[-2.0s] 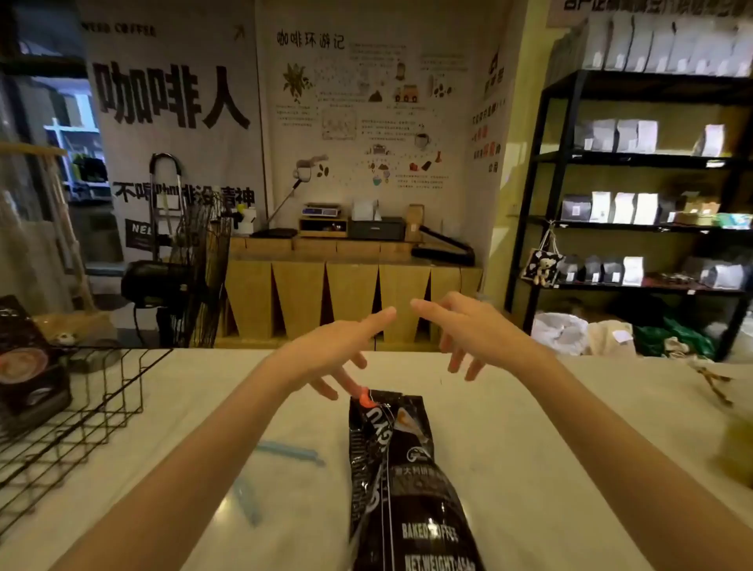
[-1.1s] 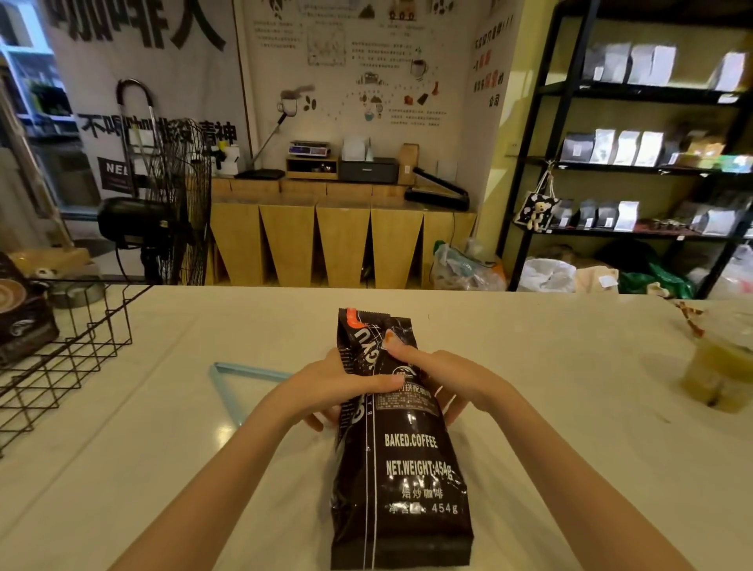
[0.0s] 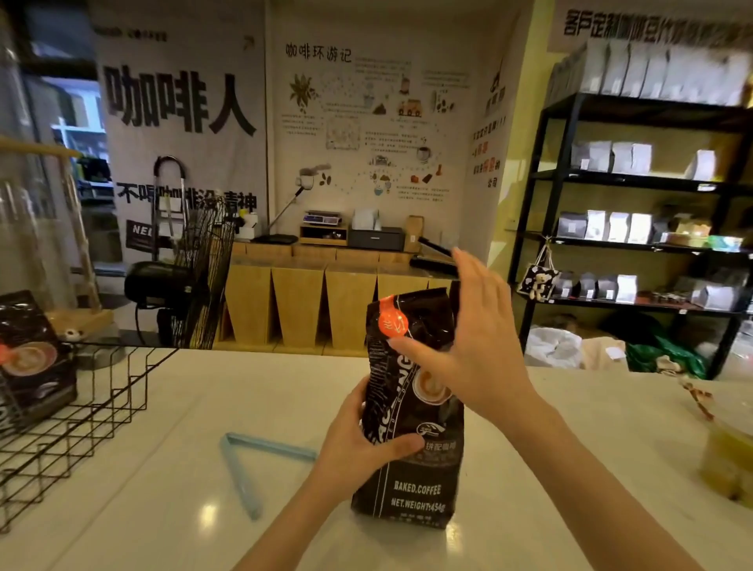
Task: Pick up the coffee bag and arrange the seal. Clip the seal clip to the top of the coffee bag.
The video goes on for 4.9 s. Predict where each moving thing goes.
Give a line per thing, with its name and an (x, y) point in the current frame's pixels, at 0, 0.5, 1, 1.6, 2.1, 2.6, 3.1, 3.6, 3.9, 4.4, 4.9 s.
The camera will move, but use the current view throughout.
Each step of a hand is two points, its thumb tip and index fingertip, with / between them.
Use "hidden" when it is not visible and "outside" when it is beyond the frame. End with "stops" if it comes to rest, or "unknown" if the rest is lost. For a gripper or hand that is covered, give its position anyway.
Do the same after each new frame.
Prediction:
dark brown coffee bag: (414, 412) (426, 405) (435, 391) (429, 386) (443, 398) (433, 410) (430, 413) (430, 402) (431, 401) (439, 396) (449, 406)
left hand: (430, 438)/(387, 369) (386, 379)/(405, 382) (380, 380)/(397, 403) (417, 383)/(398, 364) (412, 397)/(408, 390) (387, 363)/(391, 359) (380, 366)/(392, 356) (372, 342)/(387, 351) (405, 308)/(412, 314) (388, 292)/(388, 282) (494, 359)/(460, 355)
right hand: (388, 336)/(449, 247) (385, 319)/(386, 315) (397, 305)/(407, 301) (367, 321)/(394, 309) (365, 286)/(403, 308) (330, 316)/(369, 319) (334, 311)/(375, 314) (461, 354)/(466, 320) (401, 436)/(415, 385) (411, 425)/(419, 392) (413, 437)/(429, 394)

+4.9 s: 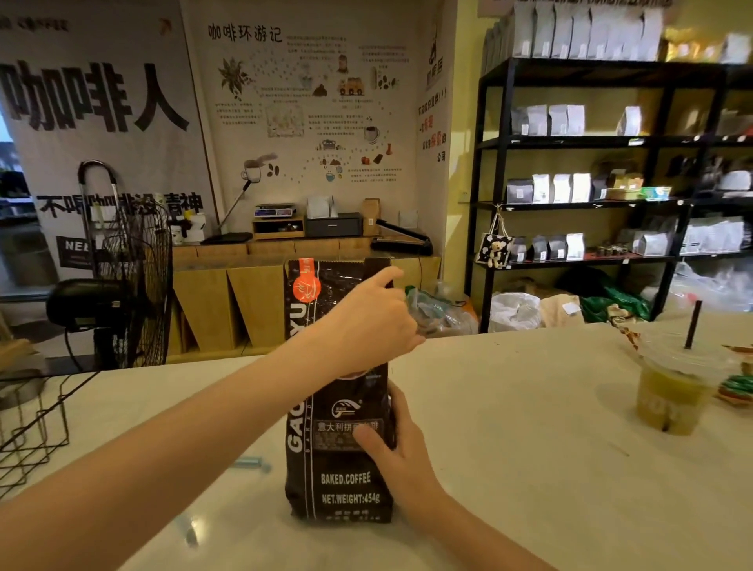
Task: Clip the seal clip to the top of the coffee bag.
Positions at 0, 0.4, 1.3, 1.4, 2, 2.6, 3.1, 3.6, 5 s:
dark brown coffee bag: (339, 398) (324, 396) (336, 393) (335, 392) (342, 392) (341, 391) (339, 395) (337, 391) (339, 416)
left hand: (423, 334)/(392, 335) (388, 304)/(355, 326) (358, 304)/(344, 258) (305, 315)/(247, 282) (328, 353)/(309, 336) (299, 329)/(306, 324) (289, 330)/(279, 298) (305, 336)/(306, 296) (307, 334)/(316, 327)
right hand: (341, 429)/(363, 380) (344, 423)/(366, 366) (366, 392)/(361, 385) (363, 389)/(362, 387) (346, 361)/(368, 336) (358, 345)/(356, 322) (366, 335)/(374, 314) (367, 333)/(390, 333) (361, 336)/(358, 332)

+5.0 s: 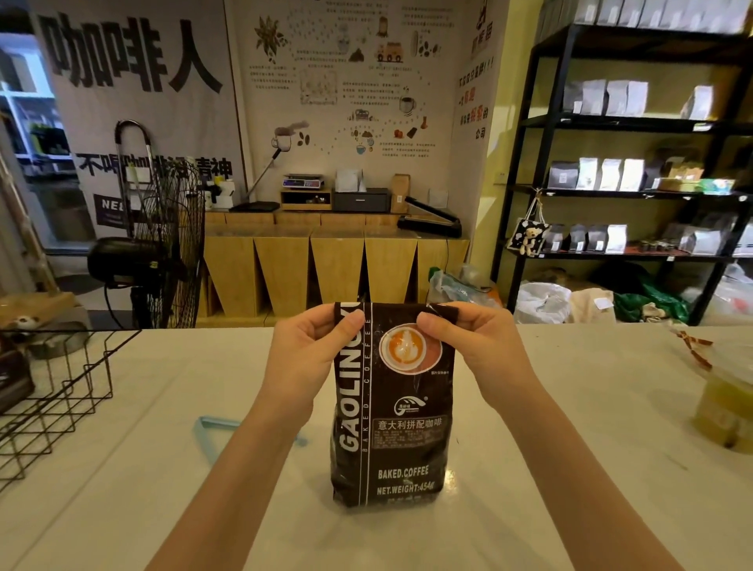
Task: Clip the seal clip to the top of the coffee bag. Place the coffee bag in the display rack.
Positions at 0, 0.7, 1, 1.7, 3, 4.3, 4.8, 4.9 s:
dark brown coffee bag: (392, 403) (391, 398) (392, 402) (394, 408) (395, 406) (401, 417) (400, 416) (397, 411)
light blue seal clip: (218, 430) (218, 430) (233, 449) (343, 327) (411, 313) (447, 321) (445, 326) (436, 325)
left hand: (361, 313)/(372, 306) (216, 425)/(240, 420) (212, 445)/(224, 428) (306, 325)/(316, 316) (375, 323)/(358, 305) (443, 310)/(440, 292) (450, 333)/(425, 258) (422, 337)/(351, 254)
right hand: (418, 320)/(416, 315) (411, 312)/(408, 308) (413, 315)/(408, 310) (419, 322)/(410, 318) (450, 301)/(433, 288) (459, 324)/(437, 304) (454, 330)/(444, 315) (450, 336)/(443, 315)

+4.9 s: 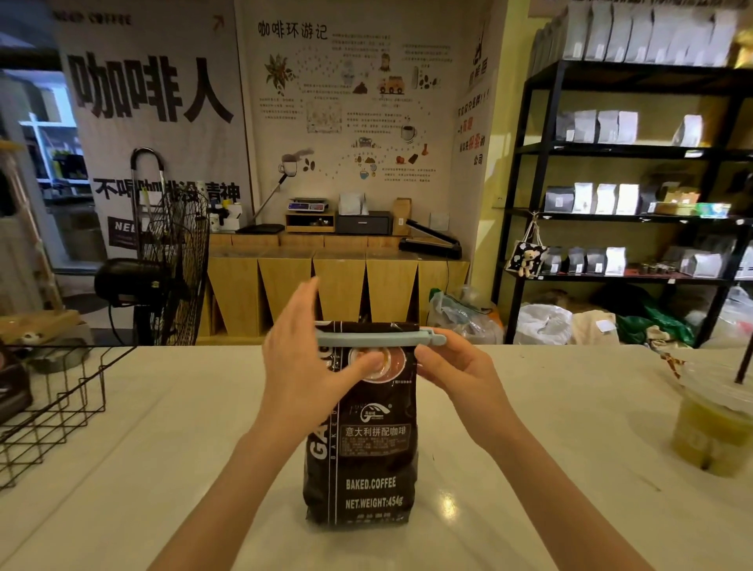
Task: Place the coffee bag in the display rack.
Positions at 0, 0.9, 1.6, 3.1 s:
dark brown coffee bag: (362, 424) (302, 360) outside outside
light blue seal clip: (376, 339) (304, 273) outside outside
left hand: (386, 353)/(323, 275) (299, 383)/(268, 328) outside outside
right hand: (415, 352)/(408, 333) (311, 374)/(326, 334) outside outside

